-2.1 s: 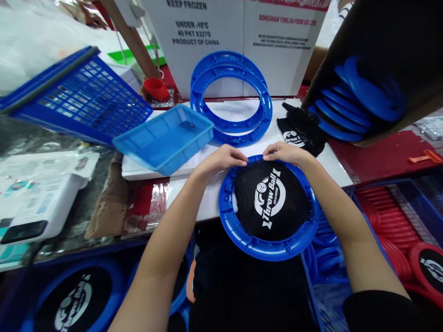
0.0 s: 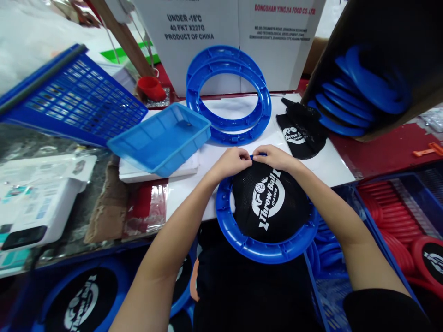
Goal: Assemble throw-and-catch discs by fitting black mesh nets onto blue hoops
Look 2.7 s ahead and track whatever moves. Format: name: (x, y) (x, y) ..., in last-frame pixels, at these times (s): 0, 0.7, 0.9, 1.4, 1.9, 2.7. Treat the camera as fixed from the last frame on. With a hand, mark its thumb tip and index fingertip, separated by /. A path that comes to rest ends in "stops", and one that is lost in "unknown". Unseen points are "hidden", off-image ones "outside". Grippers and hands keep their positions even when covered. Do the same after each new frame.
blue plastic hoop: (267, 208) (266, 208) (268, 207) (270, 197) (265, 209) (261, 208)
black mesh net with white Throw Ball logo: (269, 201) (269, 200) (270, 200) (271, 192) (265, 202) (260, 200)
left hand: (250, 162)/(249, 166) (254, 161)/(252, 163) (255, 163)/(254, 165) (249, 171)/(236, 178) (255, 169)/(253, 166) (252, 159)/(250, 162)
right hand: (253, 158)/(254, 161) (255, 155)/(253, 156) (271, 149)/(270, 153) (286, 183)/(284, 166) (279, 173)/(280, 172) (286, 165)/(282, 167)

